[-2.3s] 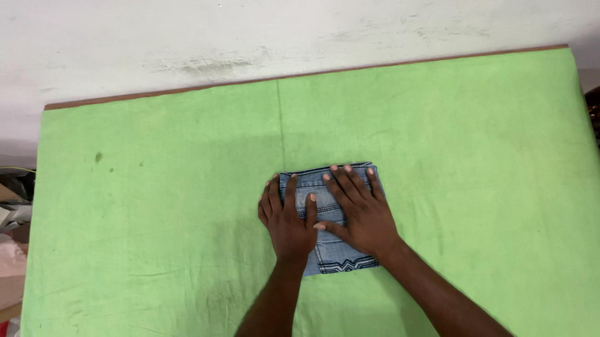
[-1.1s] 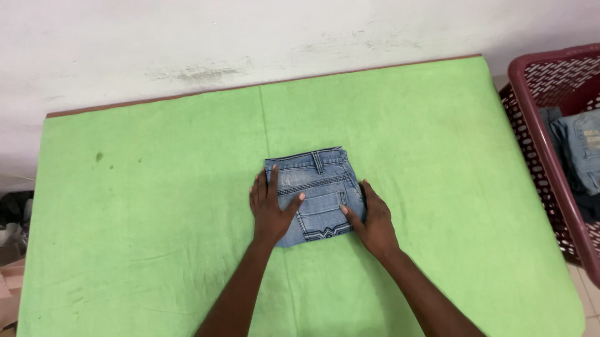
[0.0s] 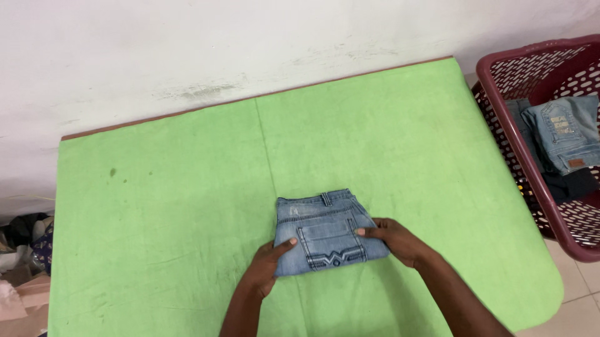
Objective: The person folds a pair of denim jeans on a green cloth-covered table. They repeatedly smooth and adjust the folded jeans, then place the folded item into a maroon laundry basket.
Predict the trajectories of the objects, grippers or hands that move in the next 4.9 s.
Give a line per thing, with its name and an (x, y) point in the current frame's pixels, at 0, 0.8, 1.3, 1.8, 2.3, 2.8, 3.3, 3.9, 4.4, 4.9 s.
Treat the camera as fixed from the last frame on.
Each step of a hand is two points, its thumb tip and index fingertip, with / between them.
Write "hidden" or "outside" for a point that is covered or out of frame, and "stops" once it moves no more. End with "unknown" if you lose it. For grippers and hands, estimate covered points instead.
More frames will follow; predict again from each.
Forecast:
folded blue denim jeans: (326, 232) (316, 203) (316, 205) (316, 206) (318, 204) (314, 209) (312, 210) (316, 209) (320, 211) (314, 207)
left hand: (295, 239)/(298, 238) (284, 209)/(281, 189) (298, 203)/(287, 183) (276, 197)/(271, 201) (279, 193)/(276, 204) (260, 205)/(262, 208) (263, 189)/(261, 198) (267, 187)/(267, 192) (285, 239)/(282, 233) (286, 239)/(287, 238)
right hand: (357, 231)/(353, 229) (356, 179)/(358, 165) (332, 187)/(338, 163) (349, 176)/(353, 176) (347, 173)/(353, 181) (349, 194)/(356, 194) (324, 199)/(342, 177) (289, 248)/(293, 246) (294, 249)/(298, 246) (296, 239)/(297, 242)

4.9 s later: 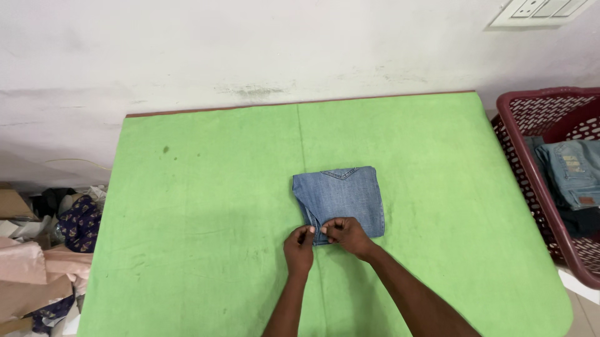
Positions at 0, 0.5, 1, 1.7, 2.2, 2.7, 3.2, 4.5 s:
left hand: (312, 230)/(313, 229) (320, 240)/(315, 236) (295, 191)/(290, 191) (300, 183)/(295, 188) (291, 187)/(287, 186) (327, 199)/(318, 181) (325, 200)/(317, 182) (331, 200)/(322, 182)
right hand: (323, 229)/(322, 233) (319, 222)/(319, 225) (316, 222)/(320, 224) (310, 231)/(318, 227) (307, 235)/(313, 233) (318, 206)/(327, 179) (373, 170)/(384, 153) (353, 178)/(366, 152)

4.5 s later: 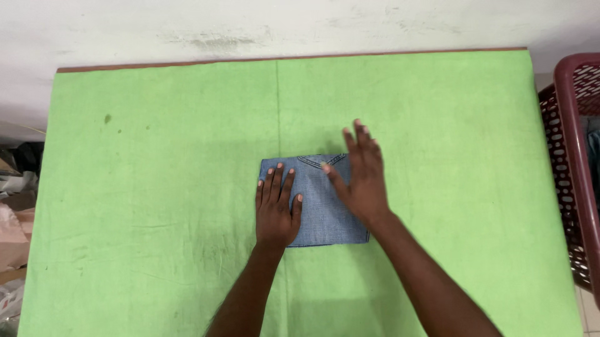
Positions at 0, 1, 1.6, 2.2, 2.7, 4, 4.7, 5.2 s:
folded blue denim jeans: (316, 200) (351, 177) (354, 170) (352, 173) (354, 173) (350, 165) (350, 172) (350, 174)
left hand: (299, 193)/(291, 168) (313, 178)/(310, 154) (317, 219)/(322, 204) (296, 191)/(292, 188) (302, 198)/(299, 191) (301, 203)/(289, 188) (300, 203)/(300, 197) (299, 208)/(302, 201)
right hand: (327, 168)/(350, 133) (392, 185)/(383, 154) (395, 216)/(394, 197) (392, 201)/(406, 194) (402, 204)/(406, 196) (311, 196)/(303, 191) (332, 186)/(341, 144) (415, 135)/(419, 125)

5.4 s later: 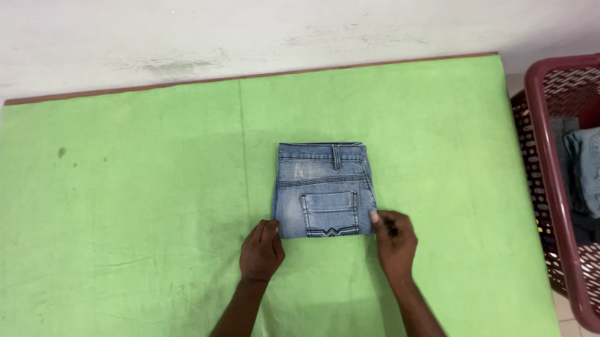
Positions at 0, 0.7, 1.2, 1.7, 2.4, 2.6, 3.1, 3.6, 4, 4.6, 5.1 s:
right hand: (378, 215)/(383, 211) (376, 216)/(372, 218) (272, 231)/(285, 186) (307, 164)/(324, 128) (257, 233)/(271, 176) (267, 178)/(274, 141) (276, 219)/(299, 171) (330, 237)/(360, 194) (341, 138)/(366, 118) (269, 254)/(284, 204) (260, 163)/(271, 122)

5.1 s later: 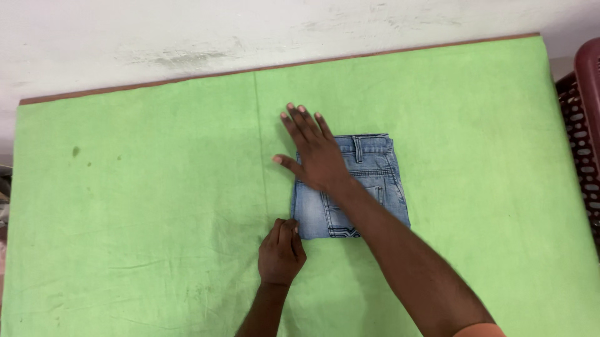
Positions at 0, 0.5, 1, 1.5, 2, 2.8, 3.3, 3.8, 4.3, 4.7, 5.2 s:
right hand: (275, 159)/(286, 114) (347, 227)/(377, 178) (363, 146)/(400, 114) (354, 149)/(400, 122) (292, 229)/(320, 174) (388, 216)/(443, 183) (332, 185)/(373, 144) (367, 165)/(392, 134) (307, 243)/(327, 199) (286, 154)/(295, 122) (348, 237)/(363, 196)

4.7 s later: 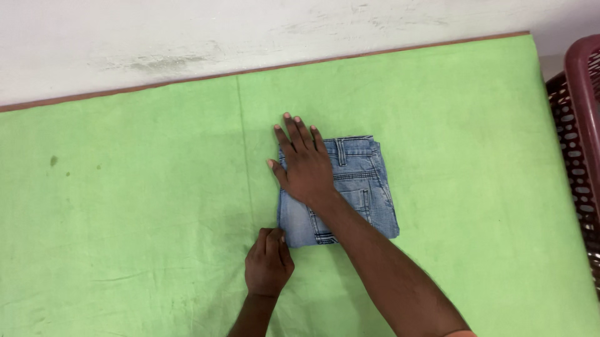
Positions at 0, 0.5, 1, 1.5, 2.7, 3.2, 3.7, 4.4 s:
right hand: (271, 160)/(279, 127) (335, 245)/(350, 202) (344, 160)/(382, 127) (278, 156)/(301, 112) (315, 153)/(354, 112) (275, 209)/(304, 159) (275, 203)/(298, 150) (268, 185)/(290, 136)

